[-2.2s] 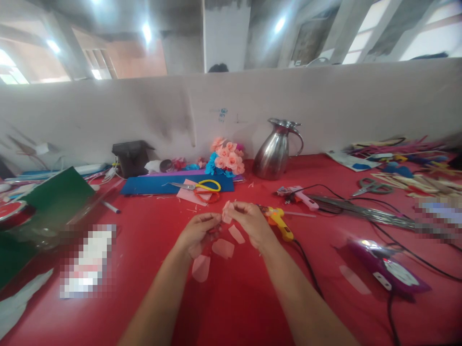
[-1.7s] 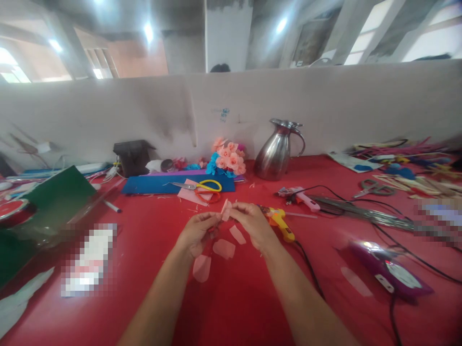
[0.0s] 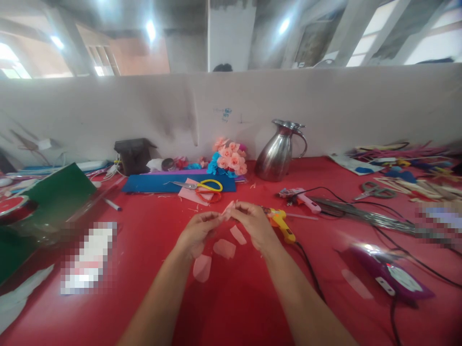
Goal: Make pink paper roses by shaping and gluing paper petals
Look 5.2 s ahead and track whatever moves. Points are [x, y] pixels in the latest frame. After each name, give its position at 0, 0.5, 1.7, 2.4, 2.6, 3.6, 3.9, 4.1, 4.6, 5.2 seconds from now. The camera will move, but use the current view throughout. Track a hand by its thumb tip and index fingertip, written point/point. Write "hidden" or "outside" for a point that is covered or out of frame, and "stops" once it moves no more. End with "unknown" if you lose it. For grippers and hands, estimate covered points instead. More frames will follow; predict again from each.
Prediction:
thin stem with pink paper bud: [223, 214] [223, 213] [224, 214] [224, 213] [224, 214] [215, 206] [213, 204] [214, 205] [215, 209] [217, 209]
pink paper petal: [229, 210] [229, 210] [230, 209] [230, 209] [230, 209] [214, 200] [213, 199] [213, 200] [215, 205] [217, 206]
left hand: [227, 218]/[225, 219] [224, 216]/[223, 216] [224, 215]/[224, 218] [222, 213]/[224, 218] [222, 214]/[224, 220] [218, 210]/[216, 210] [217, 209]/[217, 210] [218, 211]/[218, 211] [220, 214]/[215, 215] [221, 215]/[218, 213]
right hand: [230, 210]/[227, 216] [229, 209]/[227, 216] [230, 211]/[228, 216] [230, 211]/[228, 215] [229, 211]/[227, 217] [216, 221]/[213, 221] [216, 221]/[211, 220] [215, 222]/[212, 223] [215, 222]/[208, 221] [218, 220]/[215, 225]

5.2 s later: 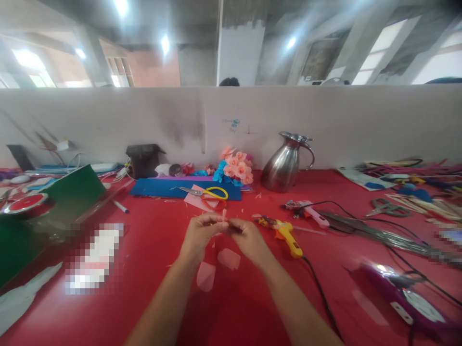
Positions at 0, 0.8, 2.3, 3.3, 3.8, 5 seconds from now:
thin stem with pink paper bud: [224, 217] [222, 221] [220, 219] [222, 221] [216, 217] [216, 225]
pink paper petal: hidden hidden hidden hidden [234, 241] [234, 260]
left hand: [227, 224]/[224, 221] [221, 221]/[219, 221] [223, 221]/[220, 221] [225, 225]/[226, 227] [218, 221]/[214, 221] [223, 244]/[222, 242]
right hand: [224, 229]/[221, 234] [227, 222]/[226, 224] [228, 221]/[228, 220] [226, 223]/[227, 224] [228, 242]/[226, 245] [231, 244]/[227, 244]

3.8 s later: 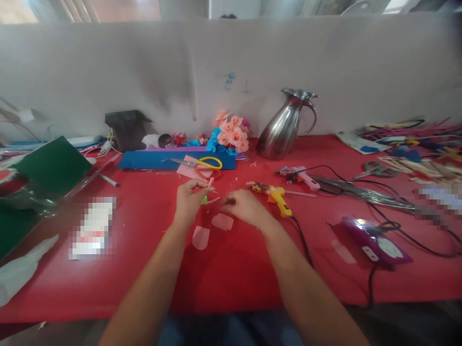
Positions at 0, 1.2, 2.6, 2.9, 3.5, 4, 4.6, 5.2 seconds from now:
pink paper petal: [228, 206] [231, 222] stops
yellow hot glue gun: [278, 199] [278, 199] [275, 191] [267, 191] [249, 199] [245, 202] [246, 199] [249, 197]
left hand: [212, 188]/[208, 188] [218, 209]/[216, 208] [215, 200]/[216, 198] [213, 198]/[214, 197] [213, 197]/[214, 198] [213, 201]/[214, 200] stops
right hand: [223, 207]/[221, 210] [226, 208]/[222, 208] [272, 201]/[270, 197] [259, 200]/[258, 194] [246, 207]/[242, 200] [241, 208]/[240, 203] [243, 206]/[241, 200] [245, 206]/[246, 200]

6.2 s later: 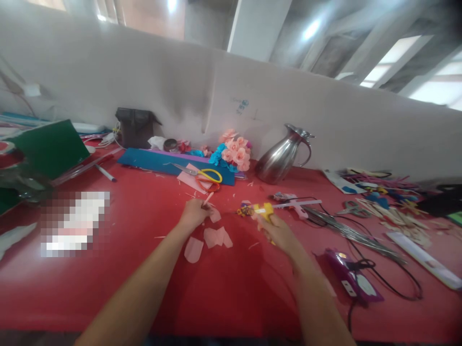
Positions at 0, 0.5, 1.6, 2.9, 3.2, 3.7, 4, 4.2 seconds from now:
thin stem with pink paper bud: [207, 200] [211, 197] [229, 196] [226, 198] [224, 199] [227, 202] [226, 205] [227, 206]
pink paper petal: [214, 214] [219, 212] [237, 197] [234, 200] [235, 200] [237, 201] [235, 205] [235, 204]
yellow hot glue gun: [264, 213] [276, 222] stops
left hand: [211, 213]/[212, 213] [216, 208]/[217, 208] [229, 203]/[222, 208] [224, 203]/[223, 201] [224, 204]/[224, 202] [226, 200]/[226, 204] [226, 207]/[223, 208] [228, 208]/[226, 208]
right hand: [257, 215]/[257, 223] [229, 213]/[228, 204] [242, 197]/[237, 203] [238, 198]/[232, 204] [237, 199]/[232, 202] [237, 198]/[234, 206] [235, 201]/[232, 209] [234, 202]/[234, 211]

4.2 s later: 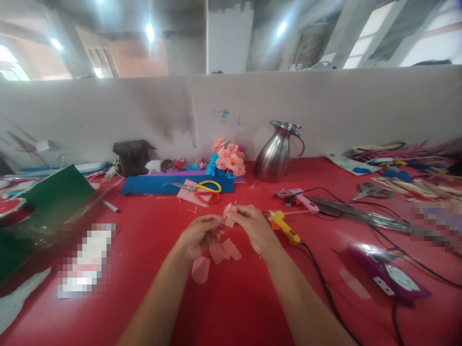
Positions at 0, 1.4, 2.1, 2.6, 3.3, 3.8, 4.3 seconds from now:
thin stem with pink paper bud: [222, 217] [222, 213] [221, 213] [222, 213] [222, 214] [215, 208] [210, 210]
pink paper petal: [230, 214] [227, 211] [226, 210] [227, 210] [225, 210] [214, 202] [208, 204]
right hand: [228, 212]/[230, 222] [227, 213]/[225, 219] [226, 215]/[224, 219] [228, 212]/[227, 218] [228, 210]/[227, 218] [217, 221]/[215, 222] [214, 225]/[212, 228]

